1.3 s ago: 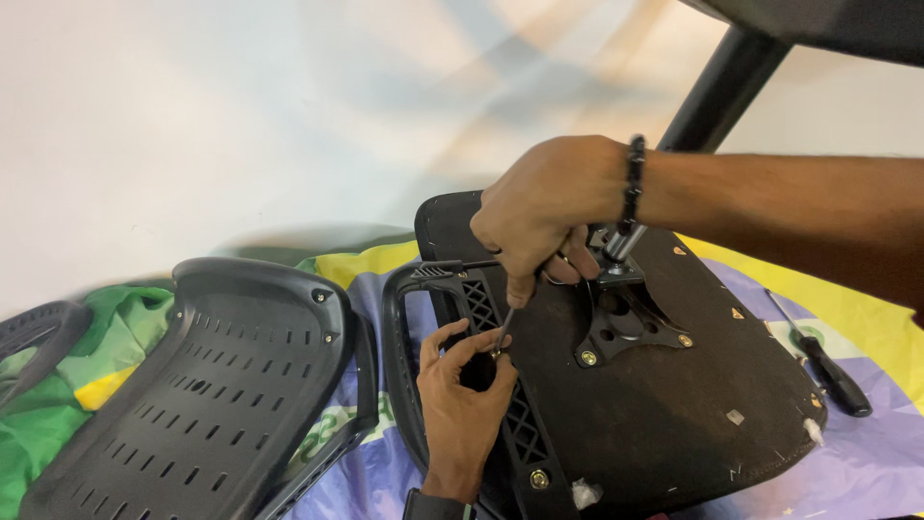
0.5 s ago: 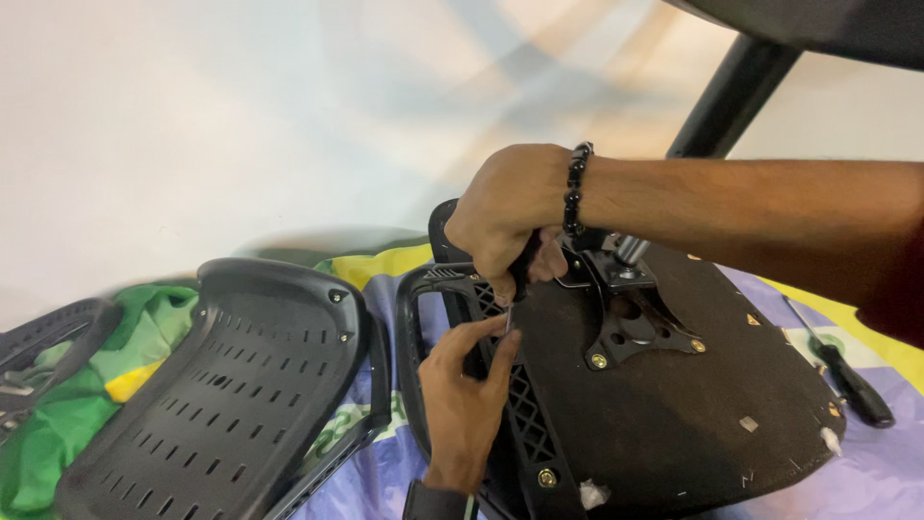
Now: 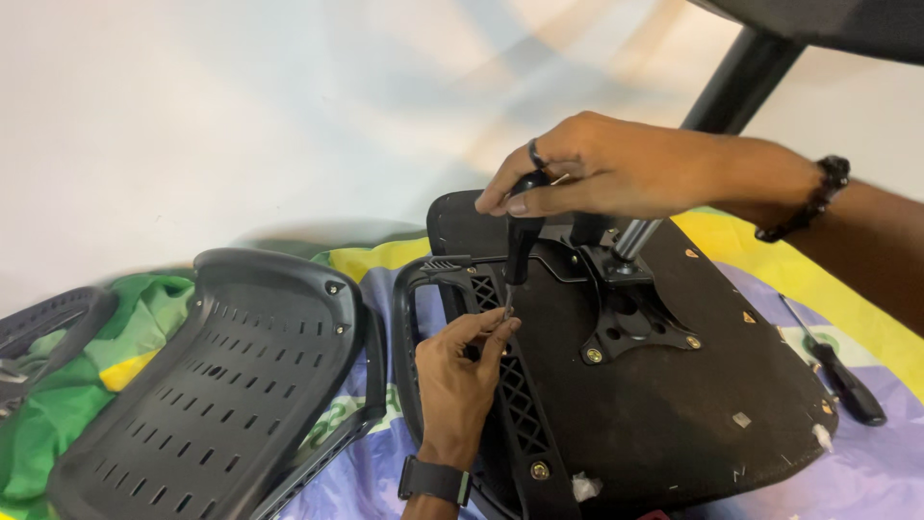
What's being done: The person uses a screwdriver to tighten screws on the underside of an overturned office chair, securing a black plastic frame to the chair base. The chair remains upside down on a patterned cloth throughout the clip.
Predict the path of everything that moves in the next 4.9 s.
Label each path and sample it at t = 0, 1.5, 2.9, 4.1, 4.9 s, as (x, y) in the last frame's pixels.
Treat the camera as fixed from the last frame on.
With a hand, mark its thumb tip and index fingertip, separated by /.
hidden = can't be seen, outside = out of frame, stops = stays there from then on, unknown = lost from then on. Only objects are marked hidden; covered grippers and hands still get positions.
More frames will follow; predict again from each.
black-handled screwdriver: (520, 251) (524, 253) (520, 267) (558, 255) (538, 263)
left hand: (513, 325)/(507, 308) (541, 269)/(517, 268) (553, 291)/(518, 261) (566, 281)/(554, 270) (552, 285)/(529, 268)
right hand: (509, 210)/(482, 201) (538, 229)/(517, 157) (526, 258)/(497, 192) (566, 246)/(541, 191) (553, 254)/(514, 185)

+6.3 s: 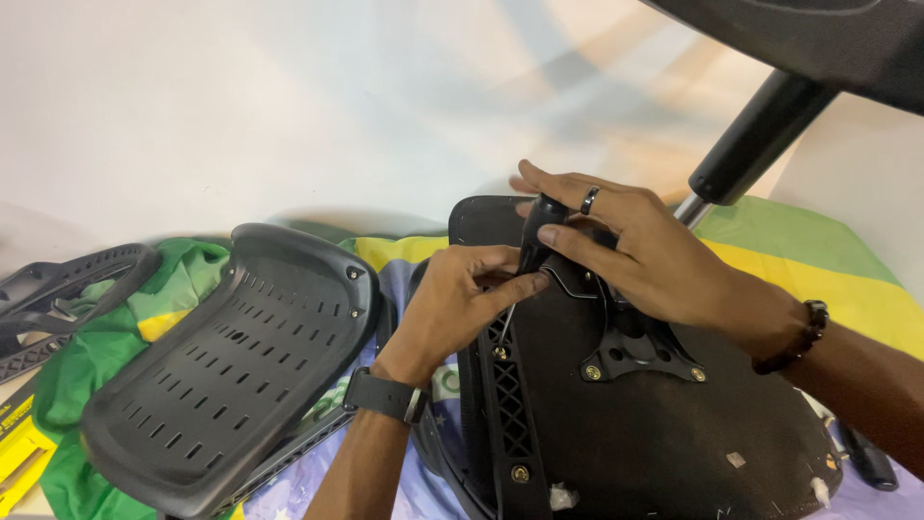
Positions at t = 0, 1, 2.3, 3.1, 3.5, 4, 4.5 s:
left hand: (541, 286)/(535, 277) (538, 283)/(513, 270) stops
right hand: (541, 236)/(512, 159) (521, 241)/(516, 187) (548, 234)/(520, 190) (543, 231)/(502, 195) stops

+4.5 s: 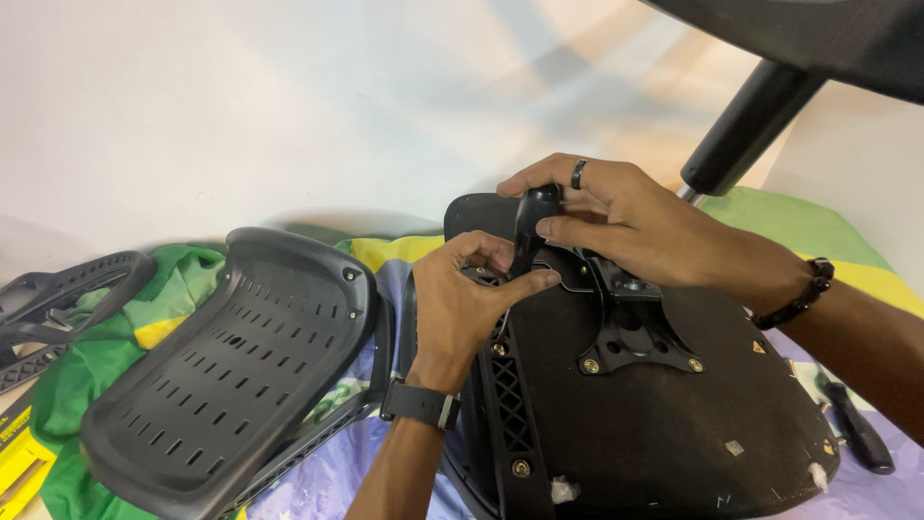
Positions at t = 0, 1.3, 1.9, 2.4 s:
black-handled screwdriver: (524, 251) (530, 265) stops
left hand: (551, 276)/(510, 265) (482, 310)/(499, 290) (488, 366)/(501, 331) (512, 379)/(449, 331)
right hand: (542, 226)/(505, 193) (533, 244)/(525, 201) (527, 245)/(517, 184) (525, 243)/(519, 184)

